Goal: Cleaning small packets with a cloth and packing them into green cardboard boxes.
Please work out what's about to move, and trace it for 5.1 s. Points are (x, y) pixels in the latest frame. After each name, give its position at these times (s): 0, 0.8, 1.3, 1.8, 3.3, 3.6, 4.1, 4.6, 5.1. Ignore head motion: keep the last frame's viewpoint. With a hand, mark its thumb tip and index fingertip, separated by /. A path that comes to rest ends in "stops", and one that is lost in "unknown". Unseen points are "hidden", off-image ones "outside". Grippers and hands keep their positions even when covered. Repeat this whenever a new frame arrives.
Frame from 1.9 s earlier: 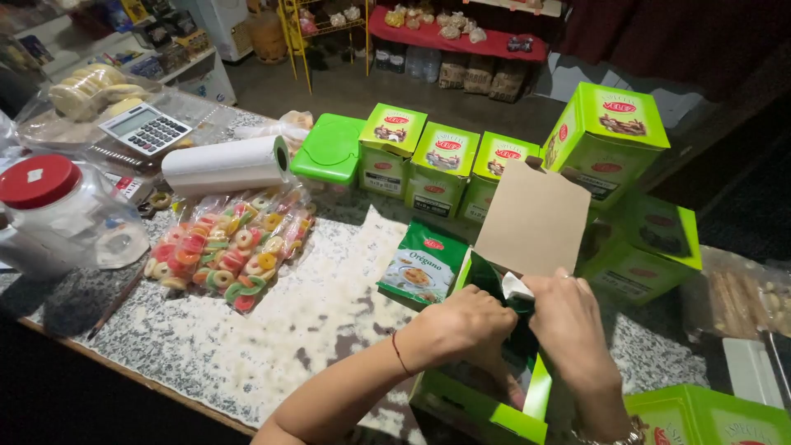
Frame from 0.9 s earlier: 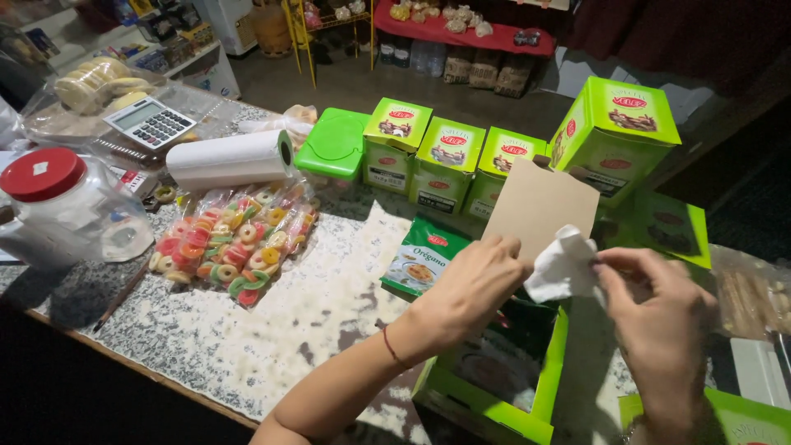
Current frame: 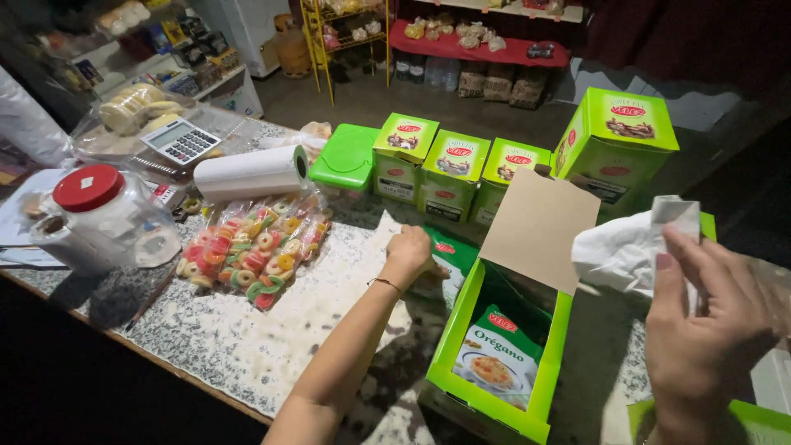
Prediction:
white cleaning cloth: (630, 251) (596, 242) (554, 228) (523, 236) (608, 235) (554, 220) (518, 230) (578, 226) (509, 239)
green oregano packet: (445, 262) (497, 180) (500, 188) (499, 177) (515, 201) (515, 207) (530, 209) (541, 221) (536, 235)
left hand: (444, 270)/(416, 237) (480, 202)/(467, 179) (483, 190)/(457, 191) (500, 190)/(523, 206) (512, 195)/(543, 200) (509, 191)/(536, 219) (477, 184)/(545, 228) (493, 189)/(555, 188) (495, 194)/(560, 228)
right hand: (665, 251)/(673, 231) (627, 283)/(616, 237) (563, 293)/(544, 231) (513, 290)/(502, 246) (633, 282)/(626, 222) (528, 272)/(553, 215) (463, 334)/(492, 237) (530, 287)/(565, 258) (464, 342)/(496, 247)

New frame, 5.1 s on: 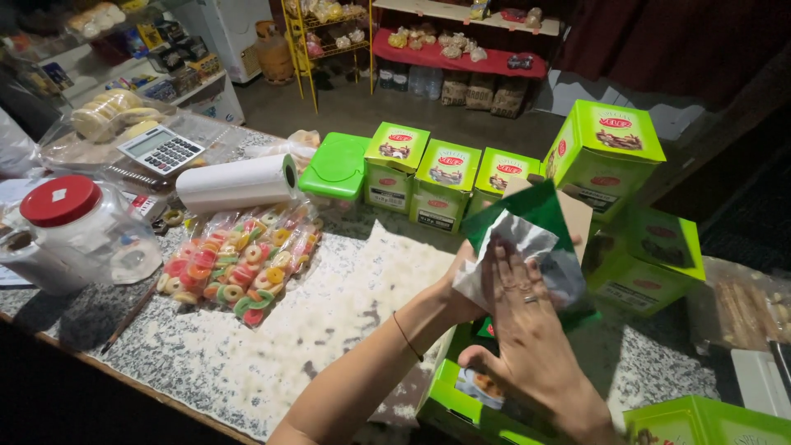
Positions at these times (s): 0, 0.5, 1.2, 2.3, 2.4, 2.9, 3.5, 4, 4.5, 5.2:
white cleaning cloth: (507, 251) (532, 236) (548, 242) (642, 269) (650, 269) (514, 261) (569, 237) (554, 243) (517, 249) (597, 246)
green oregano packet: (534, 247) (559, 261) (510, 238) (551, 222) (545, 219) (514, 190) (507, 194) (517, 208) (518, 212) (529, 254)
left hand: (491, 206)/(556, 240) (530, 256)/(545, 259) (499, 212)/(546, 230) (527, 237)/(530, 247) (522, 232)/(532, 247) (498, 201)/(511, 233) (494, 200)/(523, 205) (509, 210)/(544, 219) (473, 201)/(552, 250) (496, 210)/(538, 220)
right hand: (463, 357)/(493, 260) (477, 350)/(518, 249) (466, 320)/(535, 236) (600, 259)/(615, 265) (621, 253)/(632, 255) (524, 294)/(508, 251) (587, 294)/(573, 224) (543, 284)/(559, 228) (478, 311)/(506, 245) (605, 266)/(591, 307)

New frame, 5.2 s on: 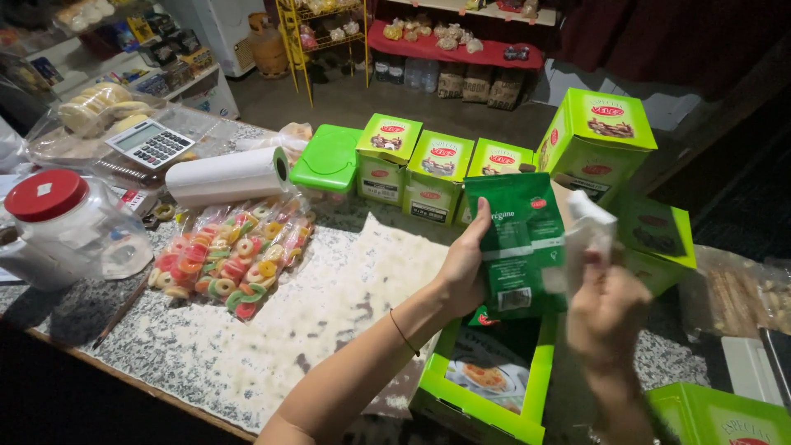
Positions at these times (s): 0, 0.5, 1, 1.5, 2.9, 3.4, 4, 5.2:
white cleaning cloth: (587, 235) (543, 224) (546, 223) (530, 249) (555, 371) (667, 438) (600, 315) outside
green oregano packet: (519, 244) (514, 249) (513, 247) (509, 233) (523, 336) (523, 347) (523, 347) hidden
large green oregano box: (488, 368) (488, 368) (488, 368) (488, 368) (488, 368) (488, 368) (508, 358) (503, 348)
left hand: (485, 200)/(528, 210) (490, 208)/(555, 219) (505, 212)/(562, 227) (483, 208)/(526, 215) (520, 397)/(538, 316) (512, 411)/(554, 326) (517, 384)/(530, 334) (441, 404)/(449, 376)
right hand: (595, 255)/(582, 296) (507, 301)/(535, 216) (498, 309)/(533, 214) (476, 298)/(517, 287) (538, 370)/(546, 358) (678, 398)/(665, 394) (620, 275)/(608, 284) outside/(528, 429)

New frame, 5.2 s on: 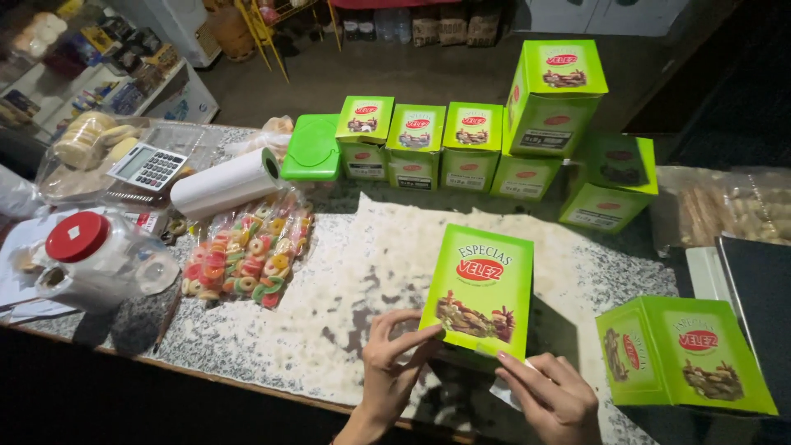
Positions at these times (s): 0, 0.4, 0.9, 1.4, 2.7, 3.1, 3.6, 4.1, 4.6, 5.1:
white cleaning cloth: (507, 389) (506, 392) (517, 408) (656, 251) (773, 200) (763, 205) outside (695, 392) (570, 319) (570, 319)
large green oregano box: (478, 294) (478, 295) (479, 295) (491, 290) (623, 229) (621, 229) (613, 227) stops
large green spice box: (609, 182) (609, 182) (609, 182) (609, 183) (687, 140) (671, 149) stops
small green spice box: (680, 355) (680, 355) (680, 355) (680, 355) (680, 355) (680, 355) (693, 358) (555, 300) (509, 279) (496, 270)
left hand: (435, 345)/(437, 323) (439, 346)/(437, 327) (441, 350)/(439, 340) (477, 355)/(479, 310) (572, 239)/(618, 197) (574, 237)/(580, 188) (670, 434)/(645, 299) (529, 355)/(513, 264) (482, 338)/(462, 238) (475, 316)/(457, 231)
right hand: (502, 374)/(503, 352) (500, 366)/(500, 357) (501, 377)/(496, 358) (635, 222)/(626, 189) (748, 165)/(739, 146) (708, 179)/(720, 152) (758, 403)/(756, 368) (674, 363)/(674, 348) (566, 273)/(564, 255) (510, 315)/(482, 261)

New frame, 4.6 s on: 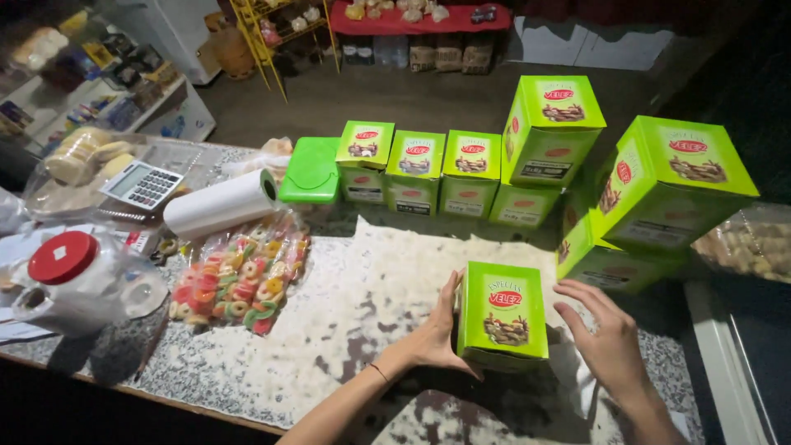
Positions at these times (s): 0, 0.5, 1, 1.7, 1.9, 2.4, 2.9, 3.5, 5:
small green spice box: (502, 315) (489, 306) (485, 305) (488, 316) (492, 312) (488, 314) (496, 310) (500, 320) (500, 320)
green provenzal packet: hidden hidden (493, 320) (493, 320) (493, 320) (486, 311) (487, 292) (528, 265) (392, 283)
left hand: (477, 377)/(454, 274) (470, 355)/(449, 267) (464, 357)/(450, 271) (464, 369)/(451, 277) (473, 365)/(453, 273) (474, 363)/(454, 276) (476, 360)/(458, 273) (463, 355)/(449, 265) (380, 260)/(380, 252)
right hand: (558, 309)/(555, 290) (504, 351)/(474, 296) (537, 275)/(509, 244) (480, 272)/(475, 254) (483, 292)/(476, 276) (488, 319)/(490, 300) (484, 309)/(488, 287) (519, 263)/(532, 238) (494, 301)/(492, 300)

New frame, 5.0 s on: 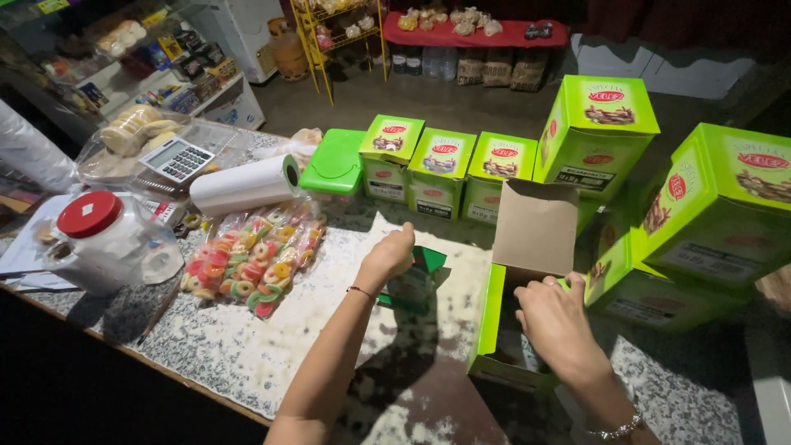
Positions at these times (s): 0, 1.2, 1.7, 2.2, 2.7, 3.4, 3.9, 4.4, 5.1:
green provenzal packet: (525, 340) (557, 275) (536, 265) (506, 253) (448, 255) (447, 289) (414, 272) stops
green provenzal packet: hidden (529, 336) (529, 336) (529, 336) (529, 336) (518, 325) (533, 310) (555, 268) (524, 218)
left hand: (405, 254)/(407, 245) (535, 303)/(532, 293) (514, 255)/(493, 221) (496, 248)/(497, 202) (441, 265)/(455, 218) (426, 271)/(440, 267) (523, 338)/(527, 272) (514, 293)/(532, 267) (508, 249)/(492, 230)
right hand: (522, 315)/(520, 314) (581, 261)/(587, 231) (574, 255)/(603, 269) (523, 292)/(537, 221) (523, 308)/(525, 303) (545, 315)/(511, 302) (553, 314)/(524, 300) (580, 269)/(573, 246) (543, 270)/(548, 239)

